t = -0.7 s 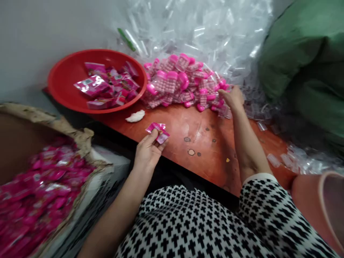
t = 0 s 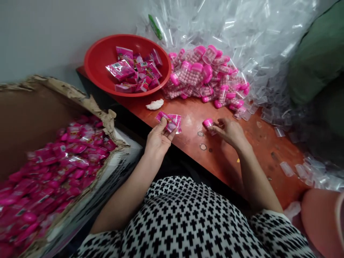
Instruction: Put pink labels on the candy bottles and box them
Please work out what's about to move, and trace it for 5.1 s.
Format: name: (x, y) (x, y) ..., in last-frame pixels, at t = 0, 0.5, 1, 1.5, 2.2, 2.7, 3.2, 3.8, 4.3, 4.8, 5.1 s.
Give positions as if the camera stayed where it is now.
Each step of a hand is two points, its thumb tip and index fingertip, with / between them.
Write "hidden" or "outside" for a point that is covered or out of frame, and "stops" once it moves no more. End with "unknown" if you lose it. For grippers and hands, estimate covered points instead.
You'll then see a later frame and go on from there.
pink label sleeve: (166, 122) (167, 121) (167, 119) (172, 117) (174, 113) (176, 114) (177, 113) (173, 122) (163, 121) (164, 124) (168, 126)
pink-capped candy bottle: (210, 127) (184, 134) (180, 132) (182, 131) (182, 128) (182, 128) (183, 128) (178, 131) (172, 133) stops
left hand: (165, 117)/(165, 120) (164, 117)/(166, 120) (166, 116)/(169, 121) (171, 114)/(174, 120) (183, 119)/(180, 127) (184, 123)/(180, 130) (182, 122)/(183, 131) (178, 124)/(176, 131) (172, 126)/(172, 133) (172, 128)/(171, 135) (178, 134)/(178, 139)
right hand: (211, 126)/(216, 124) (181, 140)/(186, 138) (178, 139)/(184, 136) (179, 136)/(185, 136) (179, 134)/(187, 134) (179, 134)/(185, 134) (181, 131)/(184, 133) (175, 136)/(178, 136) (176, 137)/(176, 135) (176, 140)/(179, 138) (177, 139)/(180, 138)

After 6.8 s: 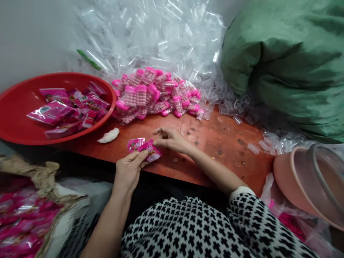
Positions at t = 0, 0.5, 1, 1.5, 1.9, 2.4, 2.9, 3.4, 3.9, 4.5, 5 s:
pink label sleeve: (150, 150) (142, 156) (139, 152) (132, 149) (130, 151) (129, 148) (134, 143) (137, 142) (132, 142) (131, 148) (129, 149)
pink-capped candy bottle: hidden (185, 120) (183, 131) (162, 150) (145, 157) (145, 156) (147, 154) (148, 152) (146, 154) (143, 159) (141, 161)
pink-capped candy bottle: hidden (177, 108) (179, 116) (174, 120) stops
left hand: (150, 151)/(147, 151) (141, 149)/(139, 153) (133, 149)/(134, 151) (125, 148)/(129, 149) (126, 150)/(131, 152) (136, 148)/(141, 153) (142, 148)/(145, 155) (146, 148)/(150, 154) (140, 149)/(144, 153) (141, 155)/(147, 159) (136, 154)/(142, 160)
right hand: (154, 140)/(156, 133) (183, 124)/(190, 121) (184, 130)/(179, 127) (159, 154)/(165, 148) (144, 165)/(149, 157) (143, 164)/(150, 156) (145, 159)/(150, 156) (144, 158)/(151, 156) (146, 160)/(152, 155) (144, 162)/(150, 160) (142, 165)/(148, 162)

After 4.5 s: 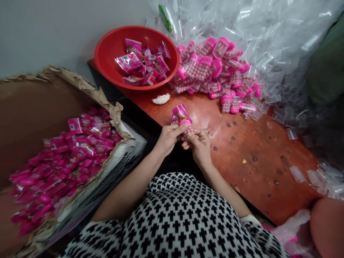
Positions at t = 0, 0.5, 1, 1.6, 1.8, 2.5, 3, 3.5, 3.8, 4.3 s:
pink label sleeve: (181, 115) (180, 115) (181, 116) (183, 120) (178, 119) (184, 122) (173, 114) (174, 115) (177, 118) (174, 113)
pink-capped candy bottle: (187, 129) (186, 129) (186, 131) (187, 134) (184, 133) (183, 141) (178, 133) (182, 133) stops
left hand: (190, 125)/(189, 131) (187, 121)/(186, 130) (189, 124)/(187, 132) (195, 129)/(195, 132) (186, 125)/(187, 131) (189, 130)/(189, 138) (177, 119)/(181, 127) (185, 121)/(186, 125) (188, 125)/(188, 129) (177, 119)/(186, 124)
right hand: (189, 132)/(190, 133) (186, 133)/(189, 134) (188, 134)/(191, 135) (187, 137)/(190, 138) (186, 137)/(189, 137) (191, 116)/(191, 116) (192, 124)/(193, 125) (180, 137)/(185, 136) (181, 138)/(185, 137) (189, 133)/(189, 130)

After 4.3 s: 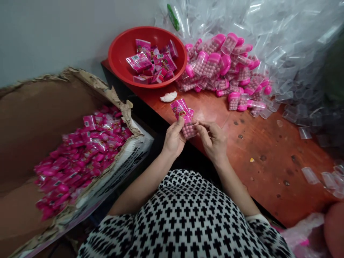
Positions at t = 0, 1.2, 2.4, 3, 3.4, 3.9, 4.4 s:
pink label sleeve: (181, 110) (185, 112) (194, 119) (189, 113) (188, 117) (119, 99) hidden
pink-capped candy bottle: (188, 128) (189, 130) (189, 135) (192, 130) (191, 130) (136, 115) hidden
left hand: (184, 115)/(192, 121) (185, 117)/(192, 123) (186, 120)/(190, 130) (186, 117)/(191, 124) (193, 124)/(193, 128) (124, 117)/(142, 114) (188, 119)/(188, 112)
right hand: (196, 129)/(195, 127) (201, 124)/(196, 122) (197, 135)/(195, 138) (193, 134)/(195, 132) (194, 130)/(197, 129) (191, 128)/(194, 125) (200, 123)/(202, 126)

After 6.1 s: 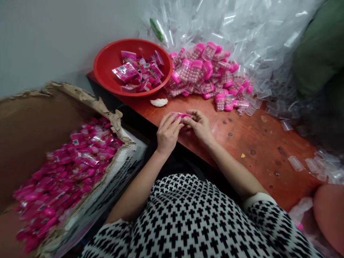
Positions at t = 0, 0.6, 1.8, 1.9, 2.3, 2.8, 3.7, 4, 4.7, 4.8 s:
flat stack of pink labels: (182, 116) (174, 120) stops
pink label sleeve: hidden (188, 124) (176, 120) (177, 119) (181, 115) (181, 113) (183, 114) (184, 116) stops
pink-capped candy bottle: (220, 102) (220, 102) (185, 134) (186, 133) (187, 133) (186, 131) (187, 132) (187, 133) (185, 136) (184, 136)
left hand: (182, 125)/(181, 117) (190, 125)/(187, 128) (181, 119)/(180, 124) (183, 120)/(182, 125) (189, 121)/(188, 130) (191, 121)/(187, 129) (191, 123)/(188, 134) (192, 124)/(189, 132) (192, 130)/(187, 137) (191, 129)/(186, 138)
right hand: (184, 117)/(188, 114) (198, 109)/(203, 109) (185, 138)/(185, 138) (186, 138)/(186, 137) (187, 137)/(187, 138) (186, 133)/(186, 136) (188, 133)/(186, 137) (188, 135)/(187, 136) (186, 137)/(185, 141) (186, 136)/(185, 141)

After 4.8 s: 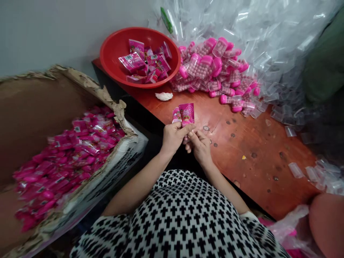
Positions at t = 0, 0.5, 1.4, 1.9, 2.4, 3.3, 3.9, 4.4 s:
pink label sleeve: (187, 113) (188, 115) (183, 116) (174, 113) (178, 120) (187, 112) (181, 117) (182, 114)
left hand: (195, 125)/(188, 134) (190, 123)/(190, 131) (189, 124)/(187, 130) (185, 115)/(192, 121) (193, 124)/(195, 132) (184, 128)/(186, 126) (185, 122)/(185, 129) (189, 121)/(187, 125)
right hand: (189, 132)/(187, 137) (189, 133)/(188, 134) (195, 117)/(198, 116) (186, 133)/(184, 137) (188, 136)/(186, 141) (194, 129)/(188, 137) (190, 133)/(187, 140) (189, 134)/(187, 139)

